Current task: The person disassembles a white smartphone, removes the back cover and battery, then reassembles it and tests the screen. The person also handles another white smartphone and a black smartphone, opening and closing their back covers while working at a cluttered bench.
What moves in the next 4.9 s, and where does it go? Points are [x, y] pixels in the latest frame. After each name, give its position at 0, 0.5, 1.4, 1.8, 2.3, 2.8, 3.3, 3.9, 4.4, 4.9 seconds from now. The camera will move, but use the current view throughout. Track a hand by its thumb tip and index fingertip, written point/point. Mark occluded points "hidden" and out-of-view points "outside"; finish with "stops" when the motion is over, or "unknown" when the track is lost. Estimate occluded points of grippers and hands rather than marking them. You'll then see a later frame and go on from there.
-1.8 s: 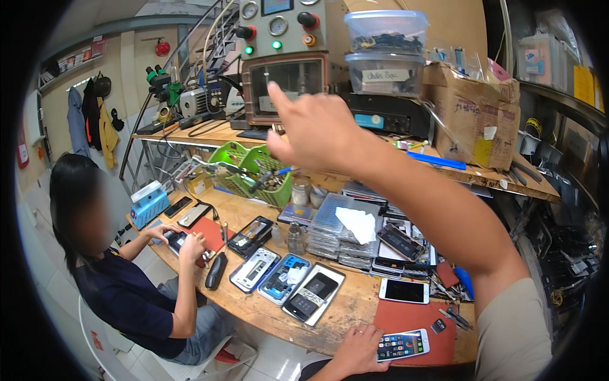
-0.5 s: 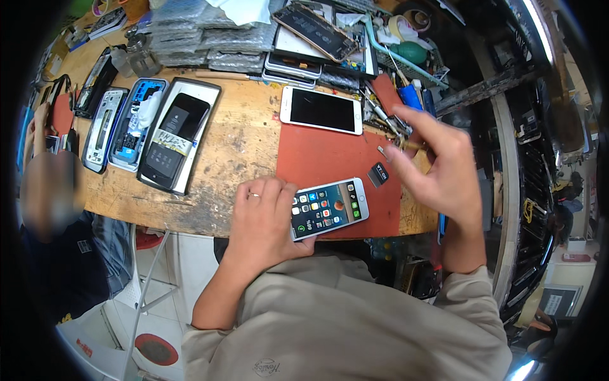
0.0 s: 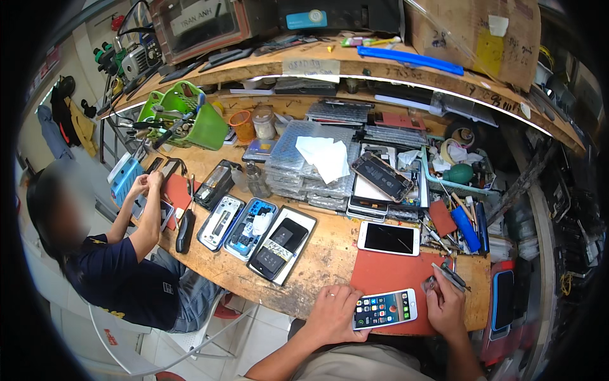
brass precision screwdriver: [441, 297] [437, 292] [427, 298] [425, 298] [424, 298] [435, 294] [459, 299] [443, 304] [401, 342] hidden
small black and silver pry card: [429, 283] [438, 263] stops
left hand: [367, 326]/[361, 293] [364, 328]/[358, 295] [363, 329]/[358, 295] [360, 330]/[359, 293] [346, 340]/[335, 288] [355, 330]/[349, 287] [347, 298]/[347, 283] [334, 292]/[344, 272] [359, 316]/[352, 296] [354, 335]/[363, 291]
right hand: [429, 291]/[434, 270] [439, 292]/[439, 272] [425, 299]/[426, 284] [424, 300]/[426, 286] [424, 299]/[426, 286] [431, 295]/[432, 284] [446, 291]/[450, 284] [440, 288]/[441, 273] [384, 330]/[379, 312] [426, 313]/[423, 296]

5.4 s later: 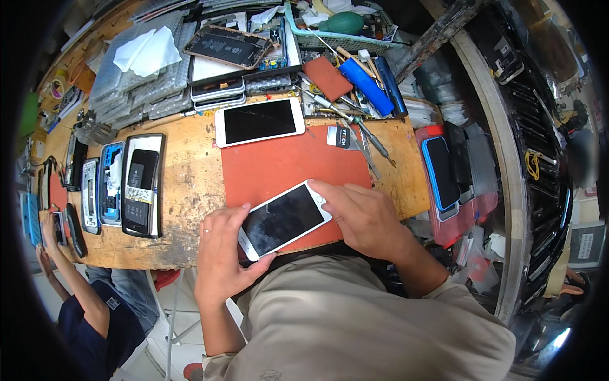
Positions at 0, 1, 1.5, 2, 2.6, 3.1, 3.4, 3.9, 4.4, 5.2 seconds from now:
white smartphone with home button: [284, 220] [326, 95] [345, 99] stops
left hand: [267, 256]/[246, 205] [90, 195]/[56, 160] unknown
right hand: [326, 216]/[316, 183] [321, 115]/[340, 90] [288, 160]/[294, 157] [284, 168]/[293, 165] [286, 165]/[295, 160] [289, 159]/[293, 155] [289, 159]/[295, 155] [290, 157]/[295, 153] [301, 149]/[297, 133] [291, 157]/[291, 155]

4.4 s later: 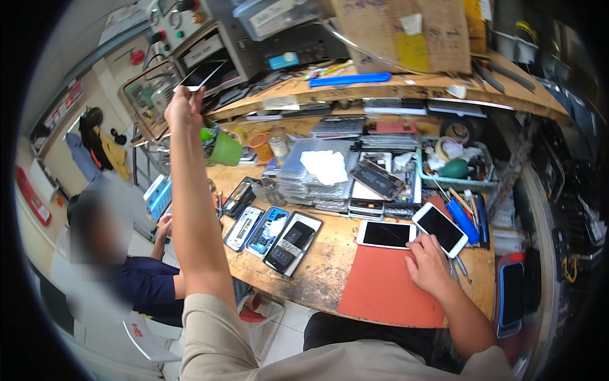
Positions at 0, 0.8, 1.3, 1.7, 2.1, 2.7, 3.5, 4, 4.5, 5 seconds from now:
white phone screen assembly: [201, 75] [329, 176] [402, 242] [395, 244] [390, 239] [399, 238] [387, 253] [391, 247] [390, 251] [383, 257]
left hand: [185, 87]/[184, 91] [284, 224]/[280, 209] [371, 264]/[367, 257] [363, 263]/[360, 258] [358, 263]/[355, 258] [391, 285]/[393, 277] [163, 188]/[164, 180] unknown
right hand: [409, 260]/[410, 248] [400, 262]/[400, 260] [407, 247]/[403, 253] [404, 257]/[401, 262] [415, 244]/[412, 256] [403, 255]/[396, 246] [397, 264]/[387, 259] [399, 253]/[387, 250] [393, 268]/[388, 259] [392, 275]/[383, 260]

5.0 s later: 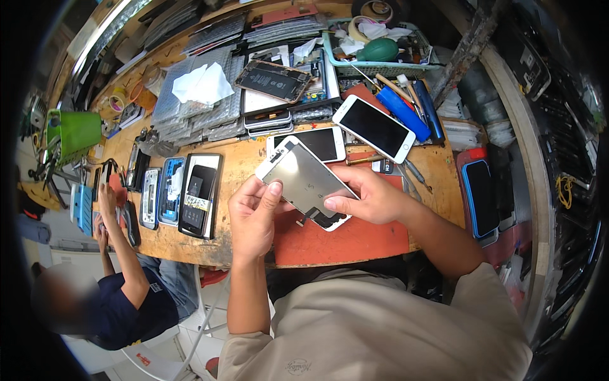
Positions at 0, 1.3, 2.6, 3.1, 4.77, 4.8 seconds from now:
white phone screen assembly: [306, 183] [259, 233] [307, 181] [302, 190] [306, 194] [306, 193]
open phone body with exposed battery: [273, 81] [313, 204] [323, 225] [314, 235] stops
left hand: [274, 183]/[281, 170] [226, 244]/[213, 216] [287, 191]/[277, 174] [281, 204]/[273, 187] [289, 209]/[281, 192] [289, 209]/[280, 192]
right hand: [327, 205]/[309, 185] [344, 221]/[330, 185] [362, 181]/[362, 172] [344, 226]/[336, 217] [349, 222]/[337, 213] [349, 222]/[336, 212]

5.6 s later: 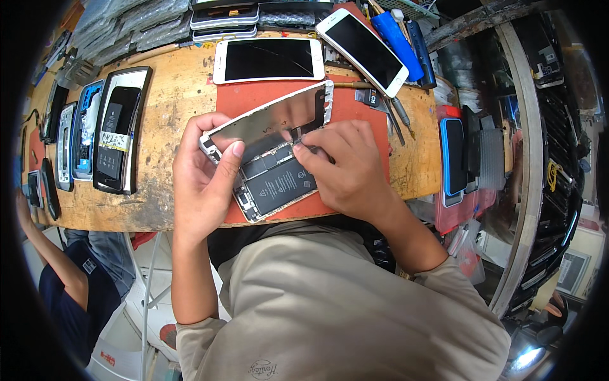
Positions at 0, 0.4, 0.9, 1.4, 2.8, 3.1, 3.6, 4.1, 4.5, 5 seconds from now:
white phone screen assembly: [267, 125] [267, 123] [266, 122] [267, 123] [271, 127] [269, 128] [274, 134] [274, 136] [275, 139] [289, 176]
open phone body with exposed battery: [278, 183] [281, 181] [279, 182] [276, 183] [277, 183] [277, 182] [275, 185] [275, 185] [277, 185] [290, 188]
left hand: [241, 144]/[228, 120] [241, 142]/[228, 119] [242, 144]/[228, 120] [242, 143]/[230, 121] [243, 146]/[232, 129] [241, 149]/[229, 132] [244, 155]/[234, 143] [243, 162]/[235, 152] [242, 167]/[235, 154] [268, 224]/[251, 176]
right hand: [315, 161]/[302, 151] [319, 161]/[305, 151] [314, 162]/[306, 159] [310, 164]/[303, 159] [310, 161]/[304, 155] [310, 163]/[303, 156] [300, 175]/[308, 171] [302, 173]/[301, 166] [309, 170]/[301, 156] [378, 175]/[367, 165]

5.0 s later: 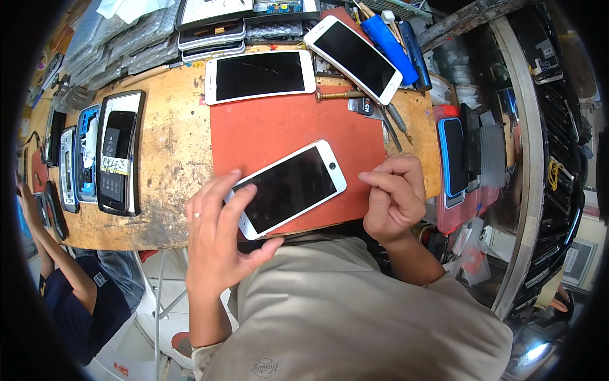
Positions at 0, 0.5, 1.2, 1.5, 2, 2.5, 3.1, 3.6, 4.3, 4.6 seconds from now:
left hand: [269, 237]/[249, 192] [248, 241]/[230, 184] [248, 239]/[228, 187] [252, 239]/[233, 186] [256, 237]/[239, 184] [255, 238]/[239, 184] [255, 238]/[239, 184] [251, 237]/[234, 185] [258, 240]/[240, 186] [259, 238]/[243, 186]
right hand: [375, 183]/[364, 175] [353, 195]/[349, 168] [347, 213]/[377, 160] [312, 251]/[319, 199] [327, 234]/[337, 191] [352, 205]/[358, 200] [364, 167]/[364, 162] [387, 213]/[378, 203] [369, 171]/[364, 163] [370, 170]/[364, 163]

